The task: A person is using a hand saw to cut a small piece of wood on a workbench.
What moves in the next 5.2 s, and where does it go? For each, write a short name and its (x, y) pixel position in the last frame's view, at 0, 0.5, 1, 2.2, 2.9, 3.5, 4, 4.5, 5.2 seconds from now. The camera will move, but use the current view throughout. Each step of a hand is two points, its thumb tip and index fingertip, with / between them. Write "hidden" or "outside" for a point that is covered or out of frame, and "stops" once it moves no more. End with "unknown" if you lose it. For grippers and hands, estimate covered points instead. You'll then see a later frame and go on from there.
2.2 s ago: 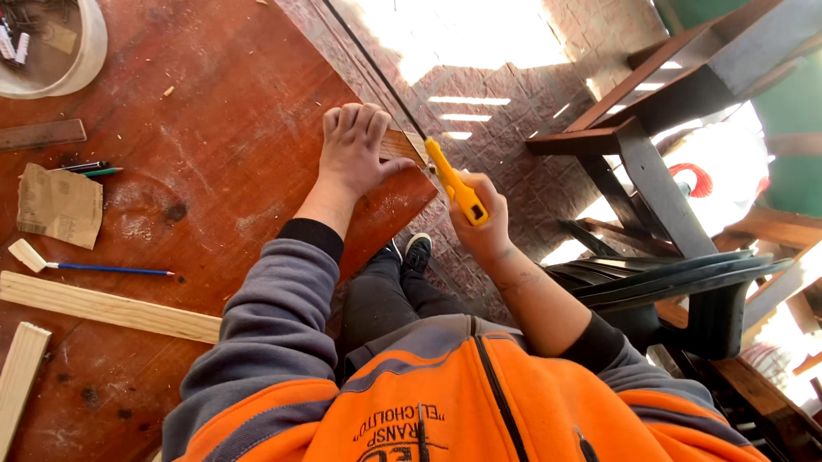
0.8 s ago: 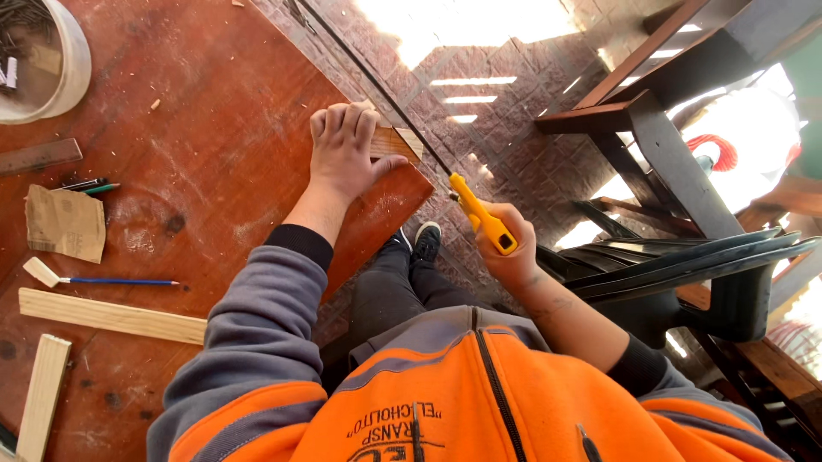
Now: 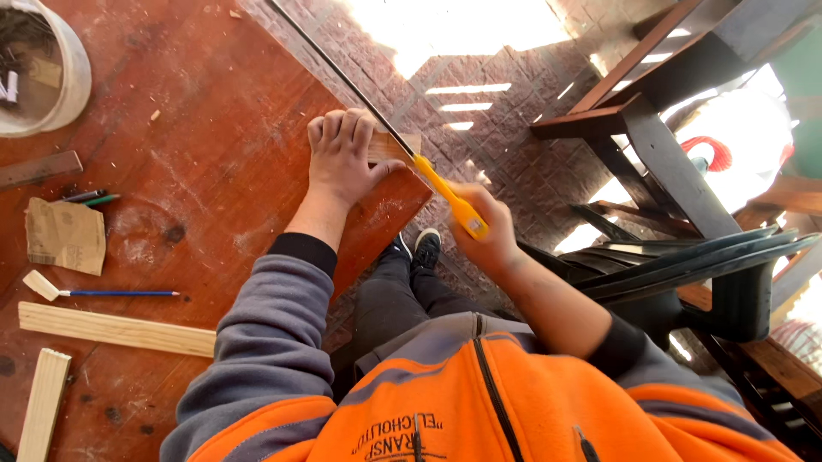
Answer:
hacksaw with yellow handle: (425, 168) (458, 178) (450, 137) (353, 67) (390, 115) (358, 61) (362, 82) (396, 107) (426, 119)
right hand: (451, 214)/(445, 186) (508, 253)/(510, 208) (524, 206)/(512, 151) (372, 111)/(379, 78) (439, 185)/(441, 134) (382, 104)/(389, 72) (391, 144)/(398, 104) (426, 167)/(432, 160) (459, 182)/(464, 181)

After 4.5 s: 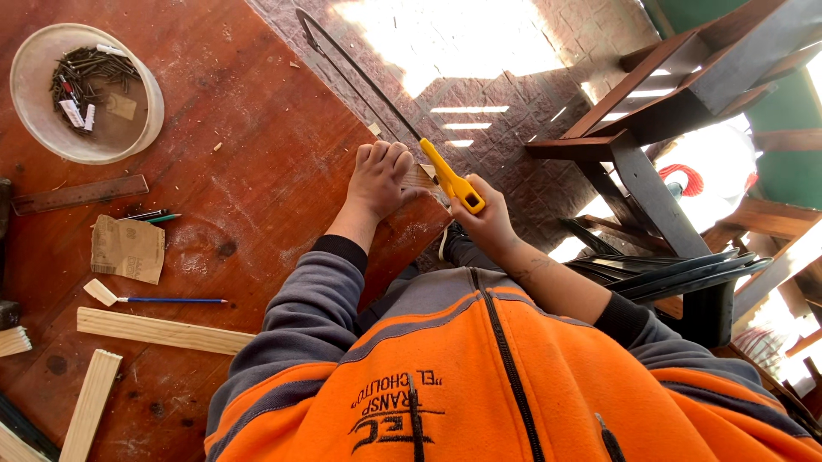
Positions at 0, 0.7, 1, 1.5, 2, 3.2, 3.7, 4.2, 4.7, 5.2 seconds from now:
hacksaw with yellow handle: (429, 150) (455, 163) (450, 153) (437, 167) (441, 146) (404, 125) (412, 131) (443, 156) (518, 143) (569, 138)
small flat piece of wood: (415, 176) (413, 175) (414, 175) (413, 177) (417, 179) (415, 183) (415, 177) (415, 184) (418, 158) (420, 152)
left hand: (424, 197)/(404, 166) (424, 196)/(403, 167) (424, 197)/(403, 166) (424, 198)/(404, 169) (423, 196)/(406, 169) (420, 198)/(410, 167) (422, 197)/(407, 166) (424, 198)/(403, 175) (410, 155)/(405, 155) (406, 158)/(408, 148)
right hand: (453, 201)/(458, 195) (482, 215)/(486, 215) (480, 205)/(480, 197) (473, 221)/(468, 187) (464, 176)/(466, 150) (413, 155)/(418, 133) (435, 179)/(444, 148) (464, 205)/(468, 194) (510, 199)/(510, 199) (552, 198)/(552, 205)

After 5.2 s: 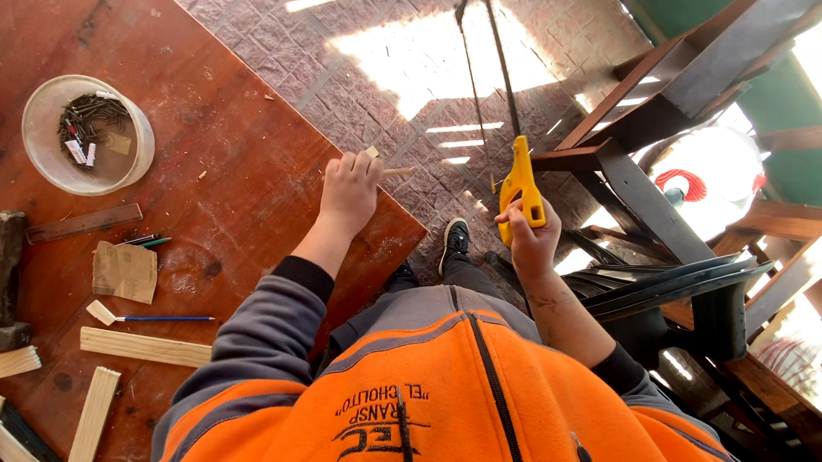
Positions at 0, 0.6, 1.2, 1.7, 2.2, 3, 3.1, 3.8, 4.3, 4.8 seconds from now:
hacksaw with yellow handle: (521, 151) (449, 192) (435, 211) (429, 225) (435, 224) (439, 226) (428, 219) (420, 195) (414, 183) (414, 178)
small flat piece of wood: (388, 172) (386, 196) (383, 194) stops
left hand: (376, 178)/(376, 169) (369, 210)/(372, 201) (394, 211)/(371, 194) (395, 206)/(365, 193) (391, 206)/(360, 191) (403, 202)/(358, 178) (401, 201)/(356, 177) (402, 199)/(360, 179) (405, 201)/(359, 182) (398, 204)/(361, 184)
right hand: (511, 209)/(511, 216) (465, 247)/(467, 249) (452, 262)/(453, 265) (451, 267)/(456, 269) (453, 262)/(461, 268) (460, 266)/(465, 272) (450, 261)/(457, 265) (440, 239)/(442, 243) (437, 231)/(442, 238) (438, 228)/(439, 234)

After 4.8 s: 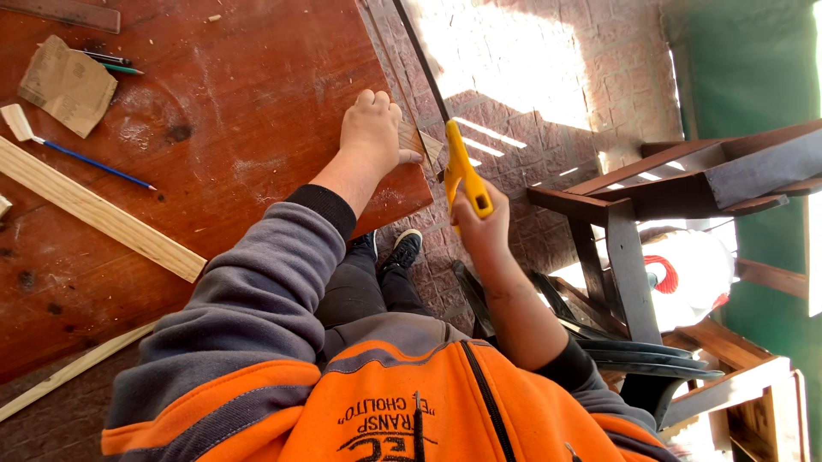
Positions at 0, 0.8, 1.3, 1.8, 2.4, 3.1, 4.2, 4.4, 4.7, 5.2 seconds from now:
hacksaw with yellow handle: (455, 136) (493, 186) (422, 104) (430, 86) (440, 126) (449, 186) (447, 197) (442, 177) (447, 204) (456, 180)
left hand: (417, 162)/(387, 123) (417, 158)/(386, 119) (416, 160)/(390, 122) (396, 134)/(389, 125) (395, 157)/(393, 120) (401, 169)/(390, 134) (418, 159)/(378, 159) stops
right hand: (455, 200)/(454, 208) (540, 269)/(535, 223) (431, 147)/(439, 127) (448, 137)/(455, 112) (433, 201)/(433, 194) (451, 239)/(454, 241) (455, 250)/(460, 257) (452, 234)/(457, 241) (451, 260)/(459, 260) (458, 232)/(466, 243)

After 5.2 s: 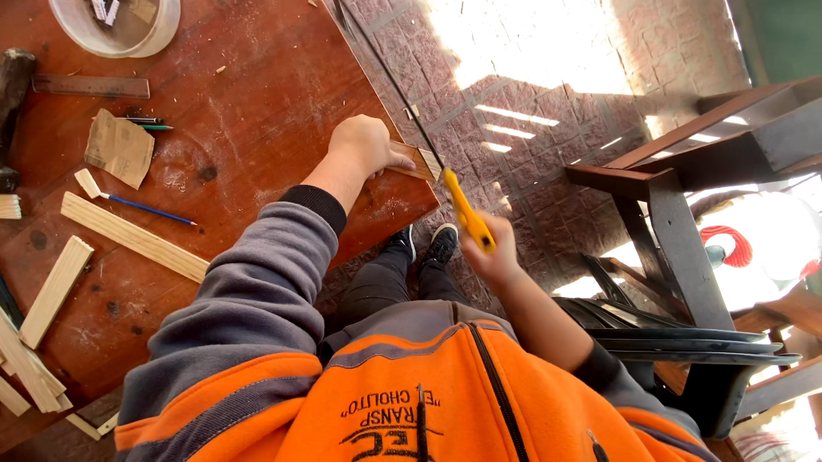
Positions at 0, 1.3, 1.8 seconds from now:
hacksaw with yellow handle: (452, 181) (471, 221) (459, 192)
right hand: (461, 232)/(470, 243) (478, 265)/(484, 274) (458, 240)/(465, 248)

